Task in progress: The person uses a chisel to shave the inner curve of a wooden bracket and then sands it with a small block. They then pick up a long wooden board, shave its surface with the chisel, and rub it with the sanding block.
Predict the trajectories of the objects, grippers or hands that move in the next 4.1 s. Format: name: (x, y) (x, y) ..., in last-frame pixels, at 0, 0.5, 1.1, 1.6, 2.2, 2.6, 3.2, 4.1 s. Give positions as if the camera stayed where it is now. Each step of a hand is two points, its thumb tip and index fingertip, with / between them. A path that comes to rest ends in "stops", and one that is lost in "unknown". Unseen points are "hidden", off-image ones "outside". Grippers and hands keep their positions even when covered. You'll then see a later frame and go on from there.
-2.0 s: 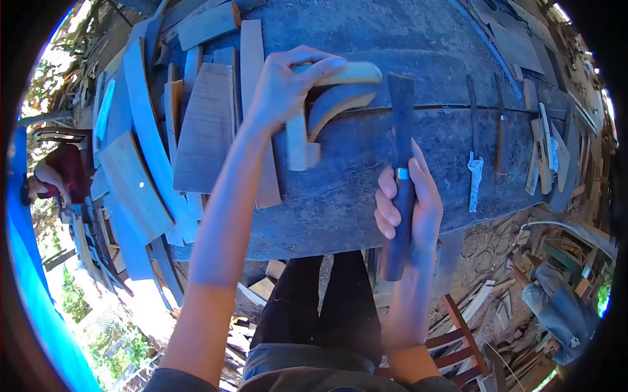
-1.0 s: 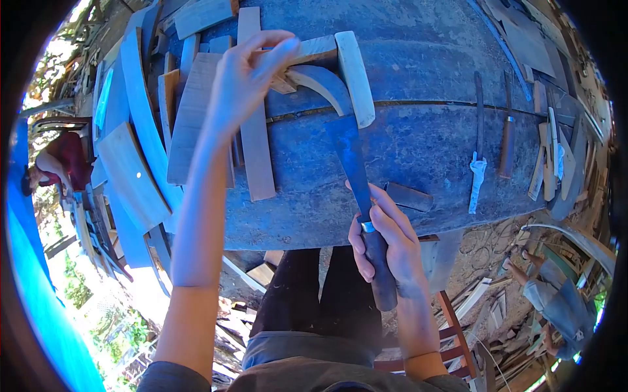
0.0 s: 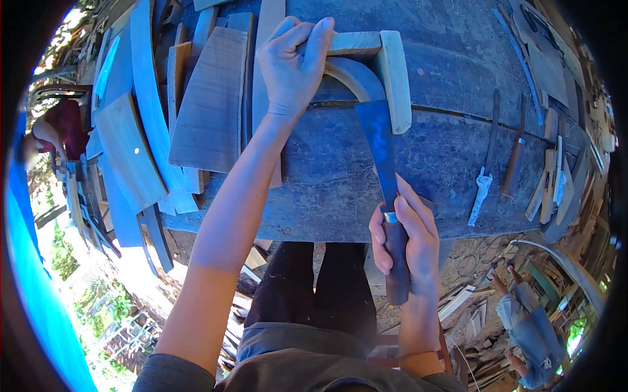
wide chisel with dark wooden handle: (389, 206) (381, 181) (383, 200) (372, 172) (372, 181) (361, 167) (377, 215) (381, 201)
left hand: (330, 27)/(326, 34) (333, 28)/(332, 37) stops
right hand: (402, 193)/(381, 165) (396, 174)/(363, 165) (396, 190)/(363, 190) (387, 156)/(352, 161) (384, 165)/(350, 169) (375, 150)/(342, 155) (392, 208)/(360, 209) (397, 191)/(364, 194)

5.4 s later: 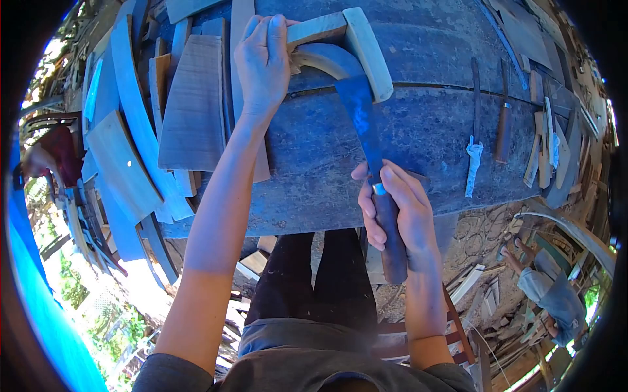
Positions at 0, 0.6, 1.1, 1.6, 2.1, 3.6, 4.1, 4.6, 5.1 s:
wooden bracket with curved brace: (338, 54) (329, 55) (295, 35) (305, 31) (297, 20) (319, 111) (360, 99) (342, 90) (339, 89)
wide chisel with dark wooden handle: (376, 180) (399, 212) (445, 155) (456, 117) (454, 119) (454, 119) (454, 119) (439, 137) (372, 187)
left hand: (281, 18)/(298, 24) (306, 66)/(262, 27) (280, 11)/outside outside outside (316, 70)/(335, 46) (360, 115)/(388, 67) (288, 113)/(327, 99) (308, 61)/(304, 18)
right hand: (390, 166)/(360, 173) (413, 210)/(387, 216) (453, 148)/(436, 141) (443, 140)/(448, 121) (410, 160)/(415, 143) (410, 161)/(415, 146) (418, 161)/(436, 140) (434, 156)/(449, 123) (368, 201)/(368, 169)

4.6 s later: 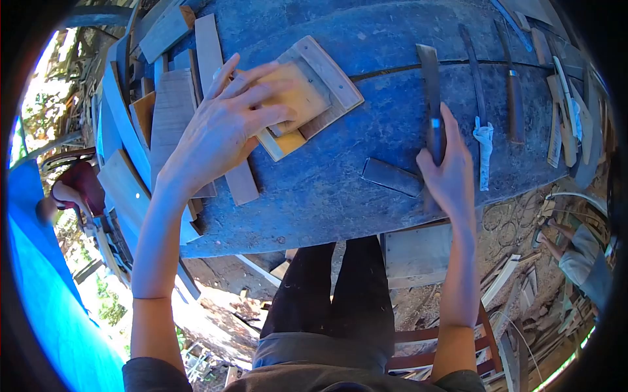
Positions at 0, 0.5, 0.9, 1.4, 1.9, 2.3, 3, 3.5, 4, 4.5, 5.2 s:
wide chisel with dark wooden handle: (435, 125) (350, 198) (353, 177) (357, 190) (354, 195) (348, 211) (346, 198) (349, 186) (360, 179) (363, 204) (348, 187)
left hand: (253, 133)/(286, 110) (258, 76)/(240, 34) (251, 83)/(270, 42) (254, 80)/(269, 39) (253, 80)/(259, 33) (254, 77)/(251, 28) (263, 73)/(222, 37) (264, 74)/(238, 34) (263, 77)/(249, 42) stops
right hand: (431, 149)/(443, 106) (344, 215)/(349, 177) (346, 192)/(357, 152) (352, 200)/(361, 160) (347, 202)/(355, 163) (344, 221)/(356, 182) (342, 227)/(351, 174) (344, 207)/(352, 160) (357, 197)/(357, 152) (380, 199)/(340, 200) (337, 197)/(346, 157)

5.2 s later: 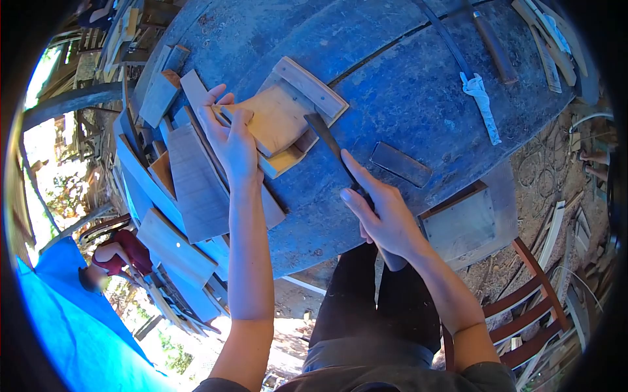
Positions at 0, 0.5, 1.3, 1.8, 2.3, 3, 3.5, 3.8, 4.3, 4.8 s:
wooden bracket with curved brace: (283, 116) (280, 115) (283, 118) (284, 117) (284, 119) (282, 121) (261, 114) (272, 125) (282, 116) (286, 104)
wide chisel with dark wooden handle: (355, 184) (356, 180) (361, 184) (360, 187) (355, 184) (361, 210) (360, 207) (344, 201) (341, 185) (356, 180)
left hand: (247, 109)/(222, 87) (247, 113)/(230, 94) (250, 112)/(235, 94) (246, 109)/(230, 93) (249, 112)/(234, 96) (250, 116)/(214, 95) (231, 140)/(221, 138) (258, 154)/(244, 139) (293, 102)/(272, 66) (273, 103)/(262, 72)
right hand: (347, 196)/(346, 157) (345, 178)/(338, 144) (354, 187)/(349, 152) (354, 191)/(348, 151) (348, 192)/(341, 147) (355, 227)/(356, 182) (350, 222)/(355, 174) (334, 211)/(337, 171) (341, 184)/(335, 156) (352, 188)/(347, 157)

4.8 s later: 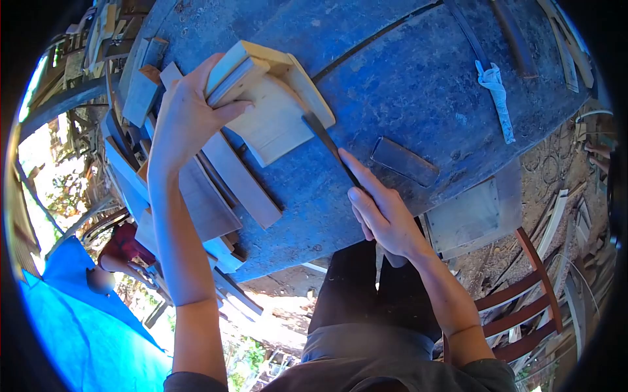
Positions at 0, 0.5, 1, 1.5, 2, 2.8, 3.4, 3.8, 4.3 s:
wooden bracket with curved brace: (272, 101) (270, 97) (269, 99) (269, 101) (268, 101) (265, 104) (271, 110) (252, 113) (232, 131)
wide chisel with dark wooden handle: (355, 182) (347, 179) (343, 172) (337, 172) (350, 193) (346, 191) (343, 195) (378, 220) (460, 115)
left hand: (256, 101)/(242, 65) (248, 100)/(238, 70) (248, 100)/(236, 71) (248, 99)/(236, 70) (245, 99)/(234, 70) (248, 98)/(233, 71) (250, 102)/(239, 73) (229, 111)/(218, 82) (213, 139)/(200, 116)
right hand: (352, 193)/(345, 155) (345, 185)/(335, 147) (341, 179)/(331, 144) (334, 177)/(327, 140) (344, 194)/(338, 156) (341, 192)/(338, 153) (340, 199)/(335, 162) (369, 233)/(375, 190) (460, 139)/(458, 97)

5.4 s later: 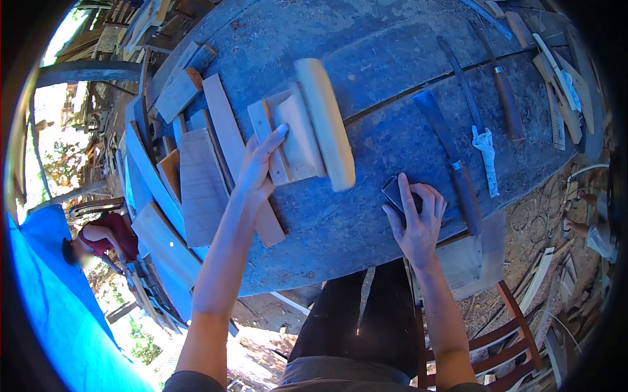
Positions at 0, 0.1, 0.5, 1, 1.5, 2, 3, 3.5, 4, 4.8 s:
wooden bracket with curved brace: (304, 127) (319, 138) (320, 119) (332, 117) (325, 116) (322, 121) (314, 123) (320, 125) (326, 125) (239, 151)
small dark sanding block: (400, 194) (400, 194) (403, 194) (355, 158) (350, 126) (322, 65) (361, 146) (358, 161) (359, 153) (251, 113)
left hand: (279, 126)/(286, 123) (295, 124)/(292, 114) (296, 112)/(264, 82) (330, 75)/(336, 70) (310, 70)/(325, 62) (299, 75)/(316, 69) (281, 82)/(313, 65) (347, 96)/(321, 70) (337, 107)/(320, 76) (199, 139)/(200, 127)
right hand: (389, 205)/(401, 176) (390, 205)/(402, 176) (395, 202)/(406, 178) (356, 173)/(357, 146) (357, 128)/(354, 106) (329, 82)/(331, 48) (357, 149)/(358, 115) (364, 172)/(367, 142) (361, 165)/(366, 137) (262, 135)/(245, 105)

